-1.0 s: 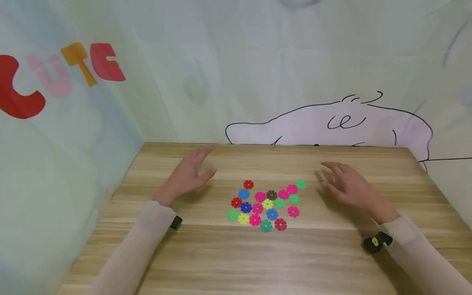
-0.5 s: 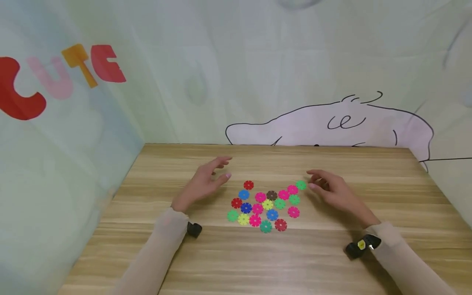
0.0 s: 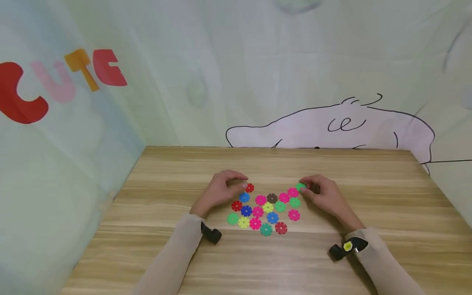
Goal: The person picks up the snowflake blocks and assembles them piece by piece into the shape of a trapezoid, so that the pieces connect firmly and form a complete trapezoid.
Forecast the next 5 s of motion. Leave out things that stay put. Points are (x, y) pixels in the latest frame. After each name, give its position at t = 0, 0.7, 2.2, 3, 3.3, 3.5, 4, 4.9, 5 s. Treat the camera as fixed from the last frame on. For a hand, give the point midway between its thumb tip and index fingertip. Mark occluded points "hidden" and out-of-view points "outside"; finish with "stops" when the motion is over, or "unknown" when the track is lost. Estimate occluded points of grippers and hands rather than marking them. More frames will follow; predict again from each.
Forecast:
red snowflake block: (249, 188) (248, 187) (249, 180) (262, 184) (263, 186) (264, 187) (263, 188) (261, 186) (259, 184)
green snowflake block: (300, 187) (303, 186) (293, 183) (276, 185) (273, 185) (272, 185) (272, 186) (268, 185) (266, 183)
left hand: (238, 182) (241, 187) (239, 177) (253, 182) (254, 183) (254, 184) (255, 184) (252, 182) (251, 180)
right hand: (291, 185) (293, 184) (284, 182) (268, 186) (266, 185) (265, 186) (264, 188) (261, 184) (263, 183)

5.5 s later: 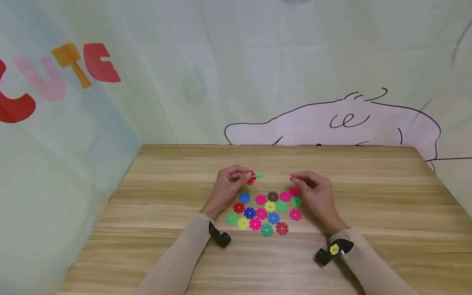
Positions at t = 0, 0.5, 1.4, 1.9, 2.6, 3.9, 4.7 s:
red snowflake block: (251, 178) (252, 177) (253, 178) (255, 179) (256, 181) (258, 183) (258, 184)
green snowflake block: (259, 176) (259, 175) (260, 176) (261, 178) (264, 179) (265, 185) (266, 187)
pink snowflake block: (294, 192) (294, 192) (296, 190) (298, 187) (298, 180) (285, 183) (278, 187)
left hand: (243, 173) (244, 172) (246, 174) (247, 175) (248, 178) stops
right hand: (282, 177) (285, 185) (282, 185) (286, 182) (288, 178) (277, 181) (270, 184)

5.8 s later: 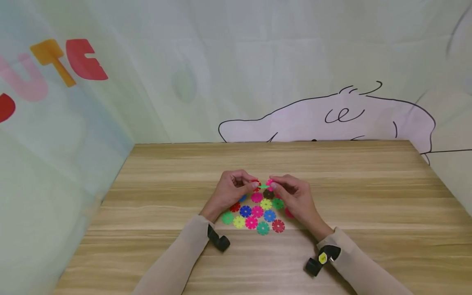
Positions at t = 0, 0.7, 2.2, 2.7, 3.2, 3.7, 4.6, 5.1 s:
red snowflake block: (256, 185) hidden hidden (244, 192) (241, 190) (242, 190) (243, 192) (243, 195)
green snowflake block: (263, 187) (260, 188) (254, 190) (249, 187) (248, 185) (248, 185) (249, 187) (250, 189)
pink snowflake block: (271, 184) (269, 185) (262, 187) (258, 181) (255, 180) (255, 180) (256, 181) (257, 185)
right hand: (263, 182) (263, 181) (261, 180) (267, 175) (262, 185) (259, 192) (260, 187) (261, 184)

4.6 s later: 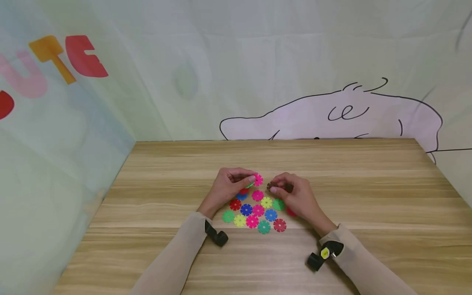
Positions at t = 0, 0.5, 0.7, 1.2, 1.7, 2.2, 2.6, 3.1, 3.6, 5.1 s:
pink snowflake block: (257, 179) (258, 184) (259, 185) (261, 187) (261, 189) (259, 190) (259, 190) (257, 186) stops
left hand: (247, 176) (248, 179) (250, 180) (252, 182) (253, 184) (250, 184) (251, 185) (248, 180) stops
right hand: (261, 186) (262, 183) (262, 183) (262, 183) (260, 184) (256, 185) (255, 186) (267, 180) (276, 189) (273, 190)

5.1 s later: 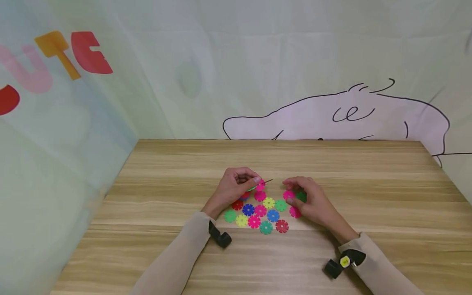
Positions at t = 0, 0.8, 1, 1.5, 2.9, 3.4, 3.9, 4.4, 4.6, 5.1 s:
pink snowflake block: (288, 196) (289, 196) (289, 197) (291, 189) (289, 182) (285, 182) (280, 182) stops
right hand: (275, 191) (276, 191) (276, 191) (279, 187) (281, 181) (277, 180) (273, 180) stops

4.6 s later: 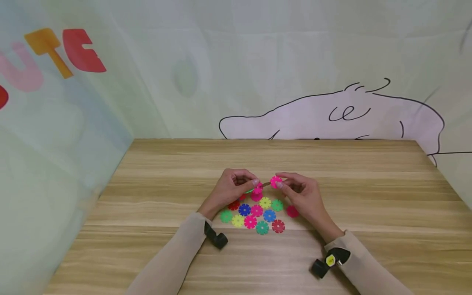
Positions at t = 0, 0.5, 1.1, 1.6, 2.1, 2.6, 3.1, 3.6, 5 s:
red snowflake block: (242, 197) (242, 197) hidden hidden (241, 201) (241, 201) (233, 198) (225, 194) (225, 197)
green snowflake block: (249, 191) (249, 192) (247, 191) (248, 193) (248, 195) (242, 192) (236, 189) (231, 186) (231, 189)
pink snowflake block: (257, 188) (257, 188) (255, 189) (256, 186) (256, 190) (255, 193) (254, 194) (237, 183) (239, 185)
pink snowflake block: (276, 182) (275, 183) (271, 183) (272, 181) (272, 181) (270, 183) (267, 183) (250, 171) (250, 173)
left hand: (250, 182) (250, 182) (249, 182) (248, 179) (249, 178) (255, 180) (254, 179) (238, 168) (239, 169)
right hand: (269, 180) (267, 180) (263, 181) (263, 180) (264, 180) (265, 180) (264, 180) (272, 177) (281, 190)

